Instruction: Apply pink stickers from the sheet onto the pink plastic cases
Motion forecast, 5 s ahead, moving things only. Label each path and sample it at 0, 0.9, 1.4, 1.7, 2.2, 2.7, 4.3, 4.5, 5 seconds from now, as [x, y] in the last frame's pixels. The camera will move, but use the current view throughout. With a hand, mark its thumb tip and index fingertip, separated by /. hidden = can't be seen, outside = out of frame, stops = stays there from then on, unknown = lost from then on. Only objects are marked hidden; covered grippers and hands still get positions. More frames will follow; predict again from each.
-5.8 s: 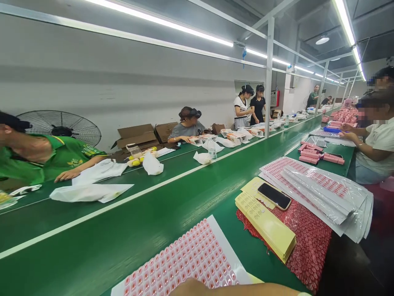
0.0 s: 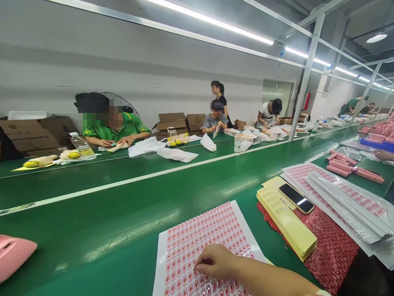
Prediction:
pink plastic case with handle: [12, 256] [12, 256] [12, 256] [12, 256] [12, 256] [33, 242] [189, 278] [190, 277] [191, 275]
right hand: [197, 271]/[192, 272] [198, 271]/[193, 274] [204, 263]/[201, 269] [202, 261]/[200, 270] [201, 272]/[193, 267] [200, 276]/[190, 270] [280, 204]/[279, 199] [286, 206]/[283, 207] [286, 205]/[286, 208]

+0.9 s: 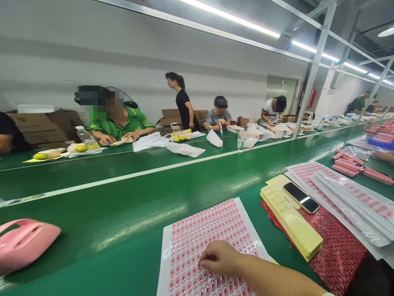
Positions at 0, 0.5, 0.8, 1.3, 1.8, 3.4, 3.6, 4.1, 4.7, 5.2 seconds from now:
pink plastic case with handle: [26, 245] [26, 245] [26, 245] [26, 245] [47, 232] [195, 274] [195, 272] [196, 270] [193, 274] [186, 279]
small white sticker: hidden hidden hidden hidden hidden hidden hidden hidden [251, 228] [199, 272]
right hand: [203, 267]/[198, 268] [208, 259]/[205, 265] [207, 256]/[205, 265] [206, 267]/[197, 262] [204, 271]/[195, 265] [285, 203]/[284, 198] [291, 205]/[288, 206] [291, 205]/[291, 207] [252, 223]/[253, 224] [200, 269]/[204, 269]

